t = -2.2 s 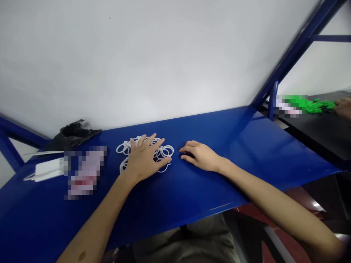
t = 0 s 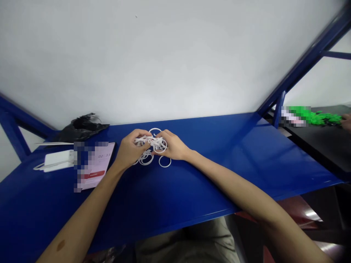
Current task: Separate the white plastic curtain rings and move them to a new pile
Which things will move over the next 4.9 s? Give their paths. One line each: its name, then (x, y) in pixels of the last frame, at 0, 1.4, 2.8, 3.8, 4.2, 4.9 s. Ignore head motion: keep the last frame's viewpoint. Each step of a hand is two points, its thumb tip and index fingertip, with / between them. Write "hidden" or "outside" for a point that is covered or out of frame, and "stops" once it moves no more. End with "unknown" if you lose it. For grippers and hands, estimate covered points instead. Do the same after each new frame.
white plastic curtain ring: hidden (183, 145) (195, 158) (194, 160) (195, 158) (214, 142)
left hand: (149, 142)/(150, 136) (183, 153)/(186, 144) (187, 156)/(195, 153) (186, 154)/(188, 153) (186, 153)/(186, 150) (179, 153)/(181, 153)
right hand: (153, 154)/(155, 139) (198, 145)/(192, 138) (195, 154)/(191, 153) (195, 156)/(194, 159) (196, 154)/(194, 154) (212, 137)/(210, 134)

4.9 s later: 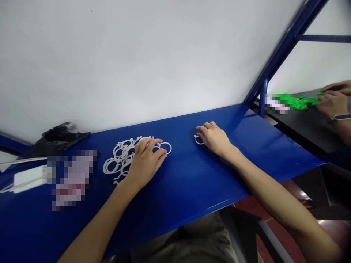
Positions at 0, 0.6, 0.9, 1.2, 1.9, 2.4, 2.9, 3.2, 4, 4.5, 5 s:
white plastic curtain ring: (165, 148) (180, 152) (178, 158) (178, 164) (193, 141) (199, 137) stops
white plastic curtain ring: hidden hidden hidden hidden hidden hidden (169, 157) (170, 155) (180, 155) (183, 152) (183, 152)
white plastic curtain ring: hidden hidden hidden hidden hidden hidden hidden hidden hidden (162, 144) (168, 150)
left hand: (164, 154)/(166, 154) (175, 158)/(173, 142) (175, 156)/(171, 146) (174, 156)/(170, 147) (156, 152)/(159, 145) (161, 159)/(163, 154) (169, 153)/(171, 153) (169, 153)/(169, 149) (170, 161)/(167, 155) (163, 148)/(160, 149) (162, 149)/(160, 149)
right hand: (197, 134)/(196, 130) (183, 148)/(179, 145) (181, 154)/(179, 153) (179, 160)/(178, 162) (193, 136)/(188, 136) (199, 131)/(197, 129) (179, 156)/(173, 147) (179, 155)/(177, 154) (181, 151)/(178, 150) (184, 147)/(180, 145) (185, 147)/(181, 146)

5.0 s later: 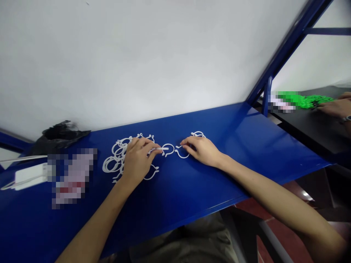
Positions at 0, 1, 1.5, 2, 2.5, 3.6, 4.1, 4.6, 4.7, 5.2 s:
white plastic curtain ring: (183, 151) (177, 158) (176, 158) (178, 156) (197, 135) stops
white plastic curtain ring: (162, 150) (163, 155) (163, 155) (162, 154) (162, 153) (183, 159) (176, 154) (176, 161) (176, 162) (178, 165)
left hand: (161, 148)/(160, 148) (169, 152)/(167, 151) (167, 152)/(166, 156) (169, 155)/(169, 154) (168, 156)/(169, 153) (171, 156)/(176, 144) (171, 154)/(169, 154) (173, 155)/(169, 156) (172, 154)/(168, 156) (173, 155)/(171, 161)
right hand: (186, 146)/(181, 145) (179, 154)/(181, 154) (178, 156)/(179, 159) (180, 153)/(176, 153) (198, 131)/(198, 131) (179, 154)/(175, 156) (182, 148)/(178, 144) (179, 157)/(178, 158) (179, 158)/(177, 160) (179, 159)/(176, 162)

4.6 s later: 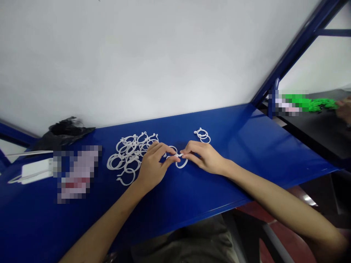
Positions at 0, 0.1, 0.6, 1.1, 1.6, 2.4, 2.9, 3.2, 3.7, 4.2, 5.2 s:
white plastic curtain ring: (181, 161) (182, 162) (184, 165) (206, 128) stops
white plastic curtain ring: (172, 151) (172, 151) (172, 151) (172, 151) (177, 150) (184, 161) (182, 165) (202, 134) (211, 131) stops
white plastic curtain ring: hidden hidden hidden hidden hidden hidden hidden hidden (162, 143) (177, 147) (182, 159)
left hand: (178, 154)/(174, 155) (177, 154)/(173, 155) (178, 154)/(175, 161) (172, 156)/(170, 151) (169, 152)/(174, 144) (181, 159)/(179, 156) (180, 158)/(178, 159) (163, 148)/(157, 143) (164, 147)/(163, 149) (171, 153)/(176, 154) (172, 153)/(172, 142)
right hand: (184, 156)/(183, 158) (185, 158)/(182, 159) (185, 159)/(181, 162) (206, 125)/(206, 126) (201, 126)/(201, 124) (183, 157)/(184, 158) (182, 161)/(179, 163) (201, 129)/(199, 130) (211, 127)/(210, 127) (191, 139)/(189, 133) (184, 156)/(184, 158)

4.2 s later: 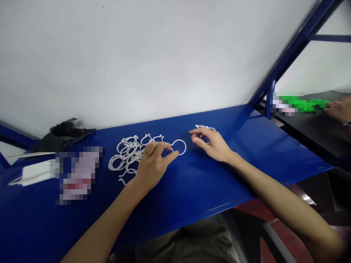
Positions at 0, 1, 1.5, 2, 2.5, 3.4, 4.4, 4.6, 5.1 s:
white plastic curtain ring: (179, 147) (184, 159) (195, 139) (202, 132) (202, 132) (202, 132) (202, 132) hidden hidden
white plastic curtain ring: hidden hidden hidden (169, 147) (179, 150) (192, 150) (188, 166) (192, 146) (209, 135)
left hand: (173, 153)/(178, 154) (173, 152)/(173, 142) (167, 149)/(162, 143) (168, 153)/(168, 151) (179, 158)/(180, 158) (171, 155)/(173, 153) (177, 155)/(187, 154) (177, 153)/(178, 147) (174, 157)/(179, 150)
right hand: (192, 139)/(190, 133) (186, 156)/(185, 158) (197, 135)/(192, 134) (209, 125)/(210, 121) (185, 151)/(185, 144) (190, 146)/(186, 147) (186, 161)/(185, 165) (192, 143)/(189, 145) (210, 130)/(208, 129)

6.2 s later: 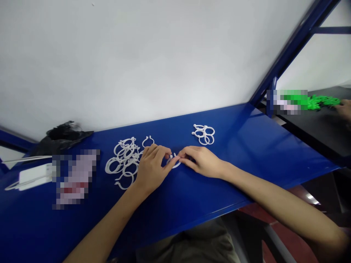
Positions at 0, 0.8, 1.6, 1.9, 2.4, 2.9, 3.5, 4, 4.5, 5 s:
white plastic curtain ring: (175, 161) (183, 171) (201, 133) (201, 133) hidden hidden hidden hidden hidden hidden
white plastic curtain ring: hidden hidden (155, 166) (156, 166) (167, 165) (182, 161) (180, 171) (198, 133) (197, 136) hidden
white plastic curtain ring: (148, 142) (148, 142) (148, 142) (148, 142) (148, 142) (148, 142) (148, 142) (152, 145) (165, 152) (171, 152)
left hand: (176, 156)/(170, 157) (176, 158)/(177, 159) (156, 162)/(161, 160) (159, 159)/(159, 161) (165, 158)/(163, 160) (177, 157)/(172, 163) (174, 159)/(172, 164) (156, 151)/(153, 150) (169, 156)/(164, 145) (174, 157)/(171, 144)
right hand: (181, 161)/(180, 159) (182, 167)/(180, 169) (202, 129)/(201, 130) (202, 128)/(201, 131) (195, 135)/(193, 136) (183, 156)/(178, 155) (181, 165)/(176, 166) (199, 128)/(201, 130) (198, 130)/(199, 131) (185, 147)/(185, 145)

